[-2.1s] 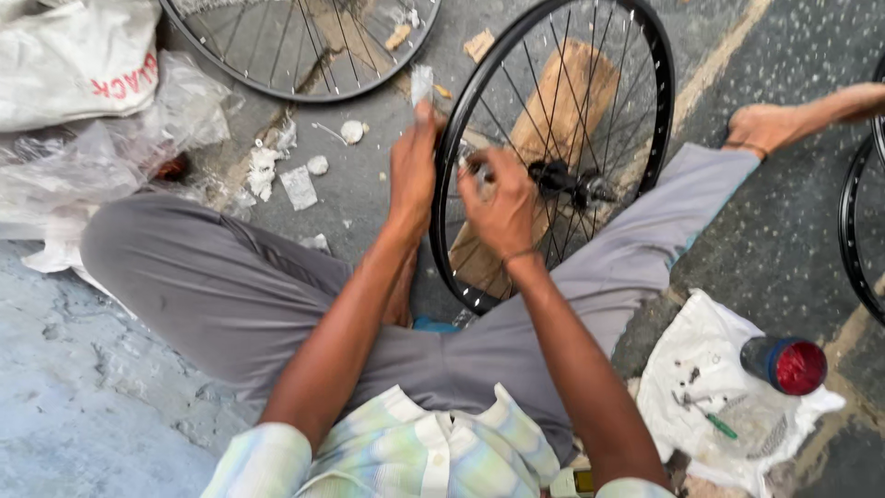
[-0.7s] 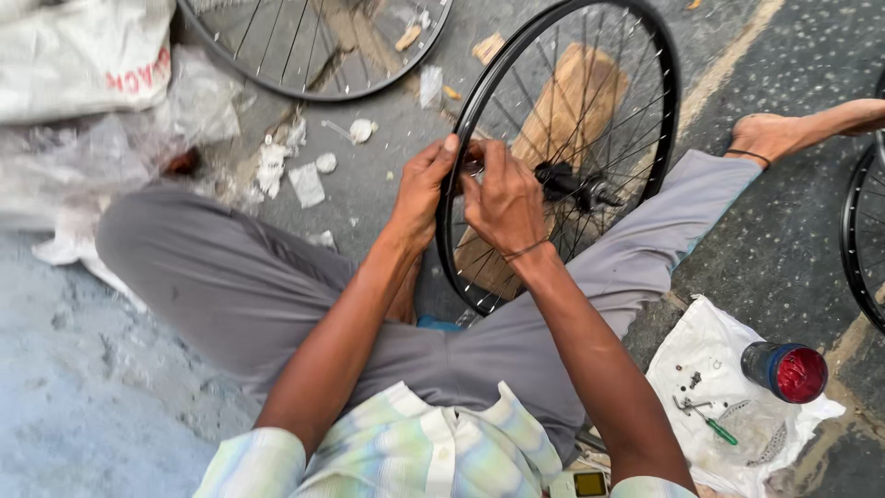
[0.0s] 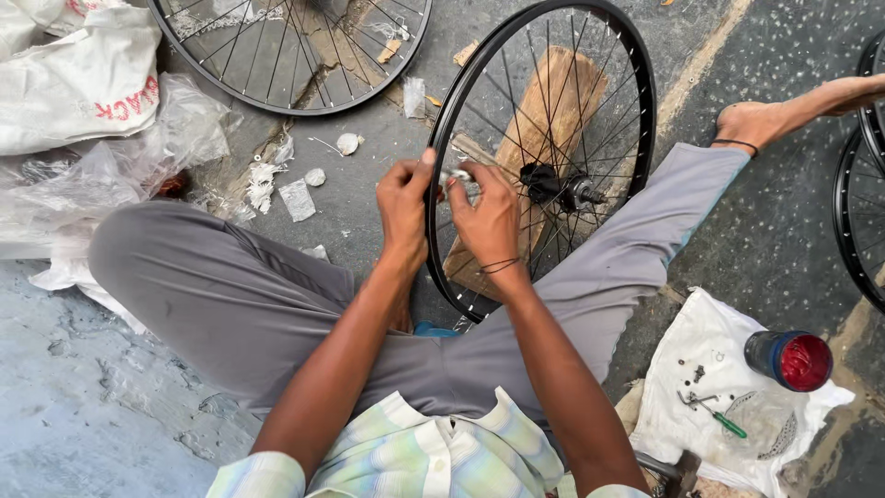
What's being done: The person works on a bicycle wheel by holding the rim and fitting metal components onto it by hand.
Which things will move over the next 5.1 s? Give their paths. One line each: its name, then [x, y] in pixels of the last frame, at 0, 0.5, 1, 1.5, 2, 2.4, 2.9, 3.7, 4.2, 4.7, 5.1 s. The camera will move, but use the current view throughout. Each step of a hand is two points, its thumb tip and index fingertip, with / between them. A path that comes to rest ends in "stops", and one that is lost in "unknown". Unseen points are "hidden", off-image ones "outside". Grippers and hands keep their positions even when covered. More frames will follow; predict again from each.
small round metal spoke wrench: [459, 176] [457, 175] [492, 183] [461, 177] [464, 172] [468, 185] [458, 166] [469, 167] [462, 172] [470, 176] [465, 167]
left hand: [428, 153]/[435, 177] [434, 161]/[444, 181] [436, 138]/[441, 171] [436, 161]/[449, 182] [439, 152]/[448, 167] [433, 137]/[441, 172] [432, 153]/[444, 165] [435, 150]/[441, 161] [436, 145]/[448, 160] [432, 163]/[444, 173] [441, 159]/[453, 179]
right hand: [455, 177]/[462, 163] [460, 172]/[466, 170] [483, 194]/[503, 174] [469, 189]/[476, 173] [458, 188]/[461, 162] [470, 197]/[475, 183] [463, 186]/[458, 144] [465, 178]/[471, 156] [461, 176]/[463, 164] [465, 194]/[476, 167] [462, 185]/[475, 160]

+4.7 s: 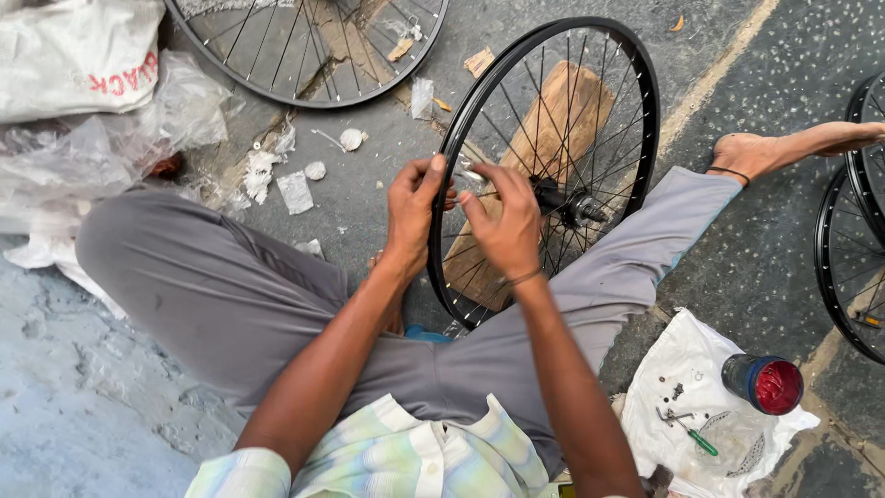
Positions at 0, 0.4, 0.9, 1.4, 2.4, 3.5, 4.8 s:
small round metal spoke wrench: [472, 177] [466, 167] [484, 171] [460, 171] [496, 191] [464, 183] [461, 187]
left hand: [435, 161]/[445, 172] [444, 158]/[453, 178] [444, 130]/[448, 157] [436, 158]/[446, 175] [441, 151]/[445, 182] [443, 159]/[452, 174] [441, 158]/[455, 184]
right hand: [465, 195]/[478, 168] [462, 186]/[477, 162] [478, 168]/[490, 168] [459, 185]/[449, 154] [492, 195]/[506, 182] [459, 199]/[473, 172] [463, 192]/[473, 180]

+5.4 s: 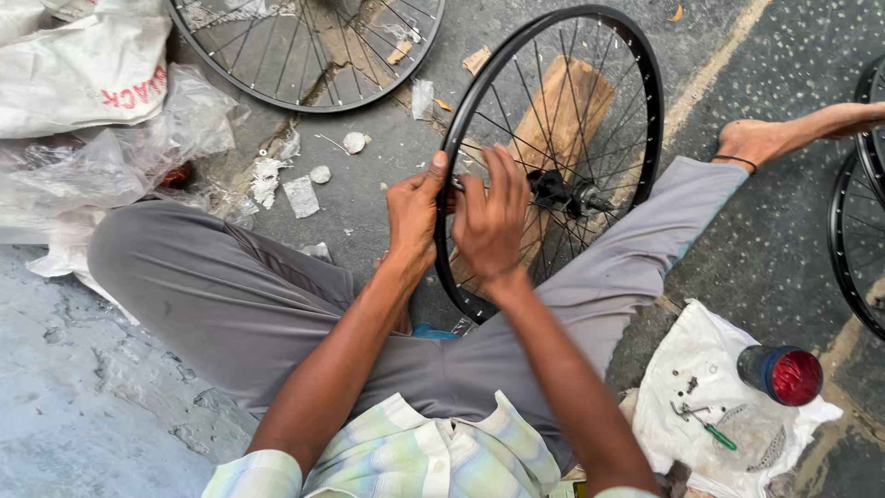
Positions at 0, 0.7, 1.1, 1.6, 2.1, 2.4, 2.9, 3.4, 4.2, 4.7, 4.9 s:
small round metal spoke wrench: [458, 184] [486, 192] [463, 164] [462, 169] [495, 163] [459, 175] stops
left hand: [441, 156]/[457, 183] [441, 149]/[441, 181] [434, 156]/[441, 163] [439, 158]/[446, 174] [447, 128]/[454, 154] [434, 159]/[444, 181] [441, 154]/[451, 163] [440, 153]/[455, 173] [439, 155]/[451, 173] [437, 154]/[451, 176] [440, 154]/[457, 169]
right hand: [465, 192]/[470, 182] [471, 191]/[484, 190] [464, 189]/[462, 159] [459, 175]/[468, 164] [487, 178]/[507, 160] [461, 193]/[454, 163] [464, 173]/[469, 165] [457, 176]/[465, 168] [458, 192]/[460, 157] [465, 165]/[470, 153] [451, 196]/[467, 171]

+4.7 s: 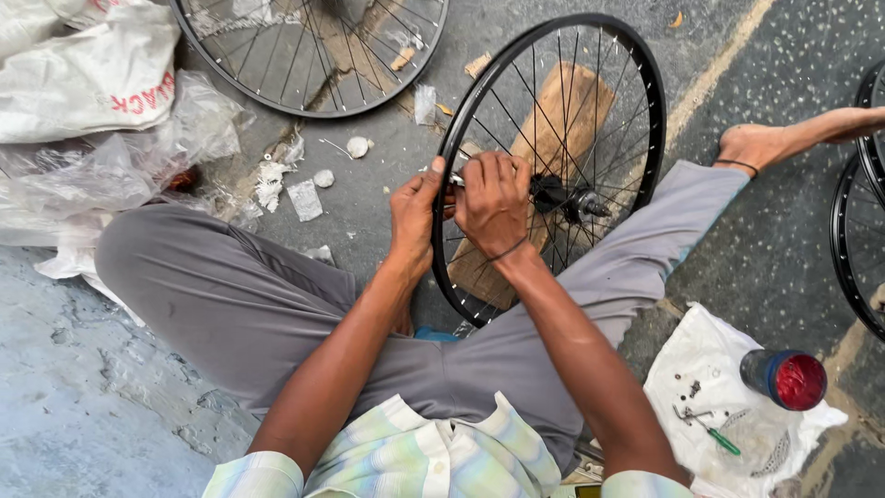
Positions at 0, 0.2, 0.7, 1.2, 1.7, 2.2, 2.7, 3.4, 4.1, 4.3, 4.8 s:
small round metal spoke wrench: [458, 178] [461, 179] [459, 180] [458, 180] [489, 196] [459, 183] [464, 187] [474, 177] [460, 178] stops
left hand: [436, 163]/[450, 184] [439, 163]/[455, 177] [428, 165]/[436, 181] [433, 165]/[442, 191] [441, 169]/[447, 189] [440, 163]/[452, 185] [433, 166]/[445, 183] [423, 128]/[449, 160] [439, 165]/[451, 177] [442, 170]/[455, 177] [437, 163]/[448, 176]
right hand: [464, 173]/[468, 162] [449, 204]/[464, 180] [451, 201]/[457, 172] [452, 187]/[458, 178] [484, 198]/[497, 184] [462, 192]/[470, 176] [462, 201]/[470, 175] [465, 186]/[476, 185] [463, 177]/[468, 171] [456, 202]/[464, 187] [456, 190]/[465, 177]

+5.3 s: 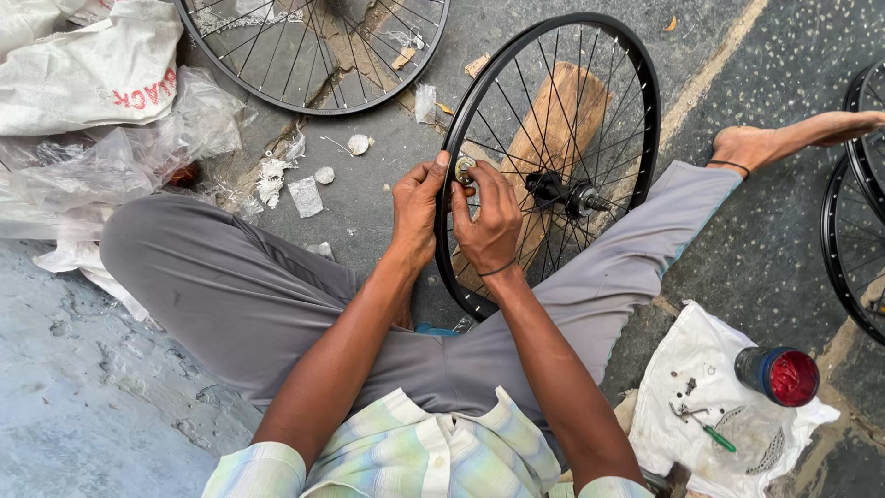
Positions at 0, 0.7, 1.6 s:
right hand: [458, 188]/[473, 172] [462, 185]/[473, 165] [457, 183]/[451, 158]

